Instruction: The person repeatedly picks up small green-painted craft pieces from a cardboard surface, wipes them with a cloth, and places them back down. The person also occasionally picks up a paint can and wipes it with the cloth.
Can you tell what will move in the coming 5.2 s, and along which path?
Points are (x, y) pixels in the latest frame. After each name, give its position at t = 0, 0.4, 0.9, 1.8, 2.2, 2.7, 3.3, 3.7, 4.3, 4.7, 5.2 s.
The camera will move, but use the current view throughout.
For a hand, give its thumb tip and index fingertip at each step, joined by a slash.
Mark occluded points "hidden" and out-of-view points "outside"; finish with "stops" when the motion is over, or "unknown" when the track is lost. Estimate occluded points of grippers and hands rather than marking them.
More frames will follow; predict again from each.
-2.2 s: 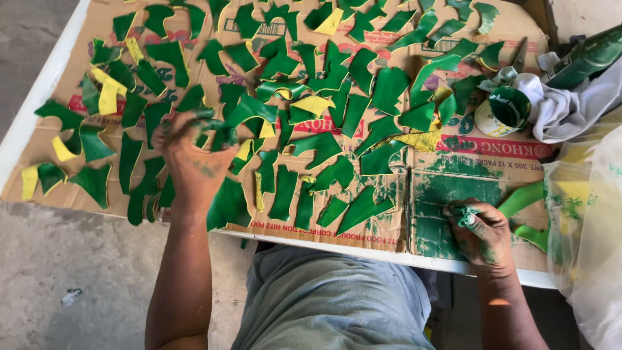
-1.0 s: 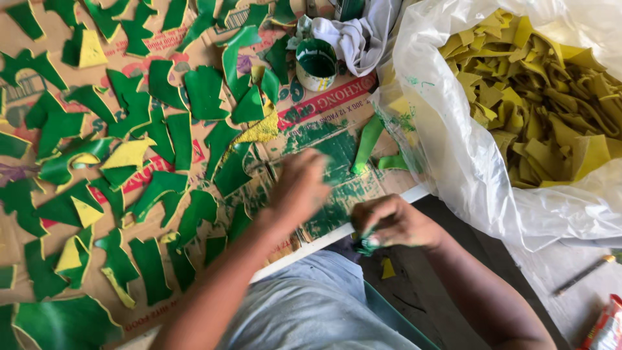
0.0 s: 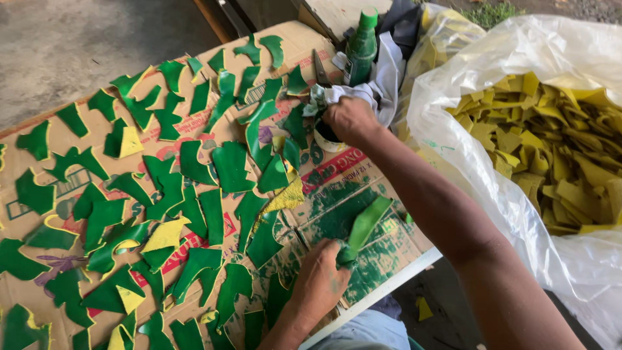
green-soaked wiping cloth wad: (377, 179) (369, 197) (393, 196) (342, 262) (350, 265) (358, 245) (343, 259) (368, 200) (351, 245) (402, 178) (334, 250)
long tapered green strip: (364, 227) (353, 227) (361, 232) (356, 225) (347, 234) (357, 216) (352, 223) (349, 227) (362, 214) (357, 222) (356, 219)
left hand: (342, 264)/(342, 250) (328, 260)/(331, 254) (333, 269)/(337, 261) (308, 268)/(311, 263) (308, 264)/(309, 242) (323, 261)/(318, 236) (316, 255)/(319, 248) (319, 255)/(321, 250) (319, 257)/(323, 245) (331, 260)/(328, 253) (324, 274)/(313, 269)
right hand: (335, 120)/(335, 123) (374, 204)/(372, 193) (386, 197)/(385, 194) (348, 267)/(341, 259) (353, 272)/(347, 263) (362, 249)/(357, 239) (348, 263)/(343, 253) (369, 201)/(367, 195) (352, 245)/(351, 238) (404, 180)/(405, 173) (339, 253)/(336, 243)

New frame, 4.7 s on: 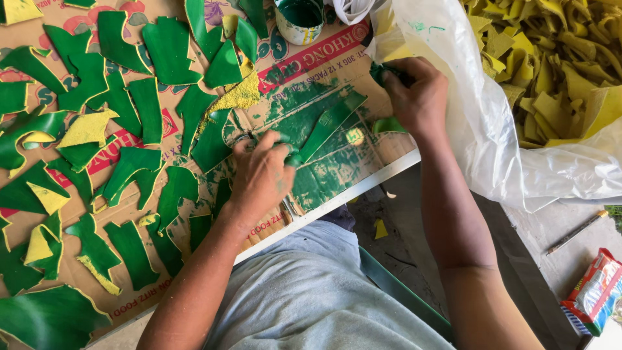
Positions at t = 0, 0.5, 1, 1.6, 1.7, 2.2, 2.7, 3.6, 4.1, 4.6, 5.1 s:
green-soaked wiping cloth wad: (383, 74) (298, 153) (397, 82) (367, 109) (366, 109) (345, 126) (290, 148) (352, 79) (359, 84) (365, 78) (356, 91)
long tapered green strip: (328, 126) (326, 123) (315, 142) (304, 153) (310, 151) (306, 134) (297, 127) (321, 123) stops
left hand: (294, 163)/(292, 156) (286, 178)/(274, 172) (283, 179)/(276, 164) (282, 190)/(274, 168) (280, 197)/(272, 176) (275, 181)/(266, 158) (254, 170)/(250, 157) outside outside outside outside
right hand: (385, 76)/(388, 67) (303, 156)/(301, 146) (401, 85)/(405, 76) (374, 114)/(373, 105) (372, 113)/(374, 105) (341, 131)/(342, 116) (286, 157)/(283, 138) (354, 83)/(359, 76) (362, 89)/(369, 82) (369, 83)/(374, 78) (360, 96)/(372, 75)

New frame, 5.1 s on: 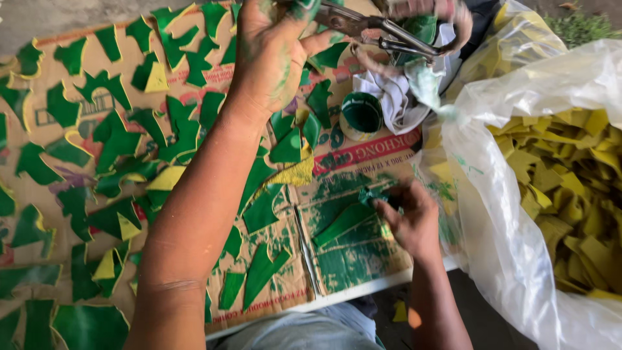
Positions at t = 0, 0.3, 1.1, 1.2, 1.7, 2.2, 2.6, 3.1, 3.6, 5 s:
green-soaked wiping cloth wad: (372, 197) (383, 187) (398, 137) hidden hidden hidden hidden (414, 149) (418, 197) (307, 243)
metal scissors with wrapped handles: (379, 29) (350, 75) (413, 147) (452, 217) hidden hidden hidden hidden hidden hidden
small white rag with green stains: (426, 86) (378, 114) (392, 136) (394, 138) (398, 146) (422, 115) (433, 105) (402, 137) (413, 110) (363, 165)
left hand: (300, 9)/outside (303, 47)/(298, 33) (336, 158)/(337, 134) (410, 197)/(419, 210) (427, 226)/(436, 227) (476, 188)/(481, 182) (475, 265)/(476, 250) (348, 172)/(336, 141) (405, 109)/(407, 98) (292, 244)/(286, 203)
right hand: (375, 202)/(388, 186) (386, 189)/(430, 138) (403, 134)/(417, 112) (400, 135)/(411, 113) (394, 140)/(393, 124) (422, 124)/(415, 117) (444, 119)/(439, 124) (415, 151)/(420, 99) (423, 205)/(426, 179) (308, 244)/(303, 236)

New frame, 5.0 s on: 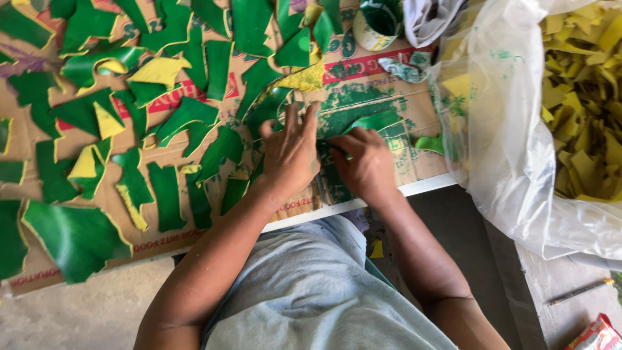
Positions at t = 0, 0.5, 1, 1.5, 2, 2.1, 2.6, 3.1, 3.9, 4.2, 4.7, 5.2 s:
green-soaked wiping cloth wad: (333, 149) (410, 100) (378, 134) (333, 140) (405, 106) (414, 102) (374, 144) (401, 133) (434, 114) (436, 111) (426, 117) (367, 119)
long tapered green strip: (367, 123) (361, 130) (356, 131) (367, 120) (358, 133) (365, 130) (371, 130) (360, 135) (157, 98) (266, 115) (248, 112) (196, 214)
left hand: (311, 152)/(315, 102) (311, 152)/(317, 106) (308, 152)/(309, 114) (307, 152)/(307, 104) (307, 155)/(307, 101) (306, 155)/(308, 103) (312, 157)/(317, 131) (333, 167)/(323, 156) (125, 149)/(89, 133) (221, 165)/(204, 139) (213, 154)/(199, 130) (203, 243)/(181, 233)
right hand: (334, 150)/(331, 140) (412, 101)/(413, 93) (381, 136)/(380, 123) (328, 145)/(334, 128) (399, 111)/(413, 90) (418, 106)/(433, 87) (383, 146)/(381, 140) (407, 135)/(415, 125) (440, 116)/(456, 104) (442, 115)/(456, 99) (433, 118)/(449, 107) (373, 121)/(387, 108)

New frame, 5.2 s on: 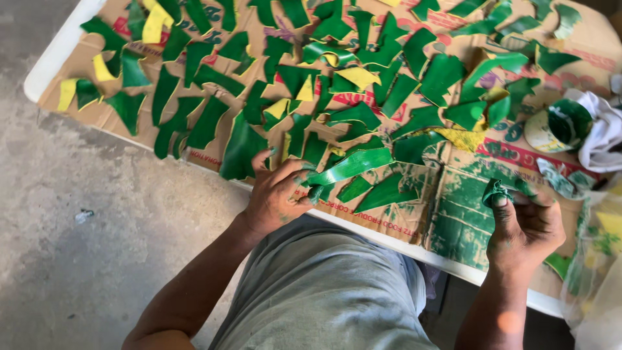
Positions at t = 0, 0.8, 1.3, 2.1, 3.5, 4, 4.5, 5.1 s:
green-soaked wiping cloth wad: (497, 193) (540, 190) (579, 200) (568, 188) (388, 158) (577, 217) (558, 259) (522, 233)
long tapered green strip: (352, 165) (318, 108) (269, 47) (259, 44) stops
pointed triangular green piece: (126, 108) (126, 108) (126, 108) (126, 108) (111, 123) (436, 153) (499, 230) (500, 234)
left hand: (312, 196)/(310, 177) (286, 149)/(278, 130) (246, 103)/(232, 83) (235, 72)/(232, 64) (131, 131)/(71, 130) (400, 173)/(401, 133) (479, 208)/(515, 205) (456, 215)/(463, 212)
right hand: (502, 198)/(523, 195) (548, 204)/(568, 197) (587, 212)/(586, 205) (569, 198)/(592, 193) (394, 163)/(406, 140) (584, 223)/(587, 218) (563, 261)/(565, 255) (524, 236)/(532, 231)

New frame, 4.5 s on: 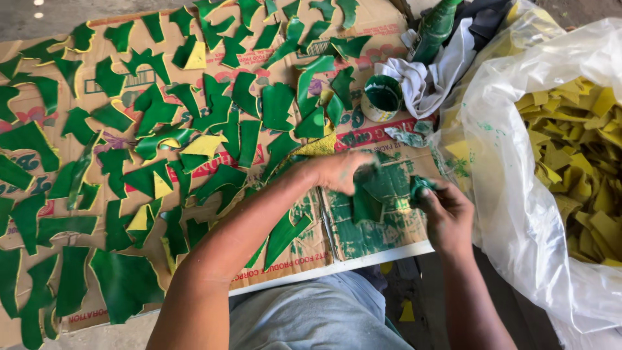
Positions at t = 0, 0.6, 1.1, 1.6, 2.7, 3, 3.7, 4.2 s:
green-soaked wiping cloth wad: (421, 190) (383, 190) (382, 175) (376, 195) (418, 181) (415, 182) (349, 166) (360, 178)
pointed triangular green piece: (365, 199) (364, 204) (357, 195) (357, 199) (356, 186) (348, 183) (219, 210) (200, 229)
left hand: (351, 187)/(373, 168) (337, 205)/(340, 199) (334, 205)/(337, 197) (332, 206)/(335, 198) (329, 202)/(330, 189) (325, 205)/(323, 189) (222, 238)/(207, 226) (208, 254)/(189, 245)
right hand: (424, 190)/(423, 183) (386, 191)/(388, 184) (384, 178)/(381, 168) (378, 198)/(375, 190) (420, 184)/(422, 178) (419, 188)/(424, 183) (351, 170)/(355, 166) (360, 181)/(363, 176)

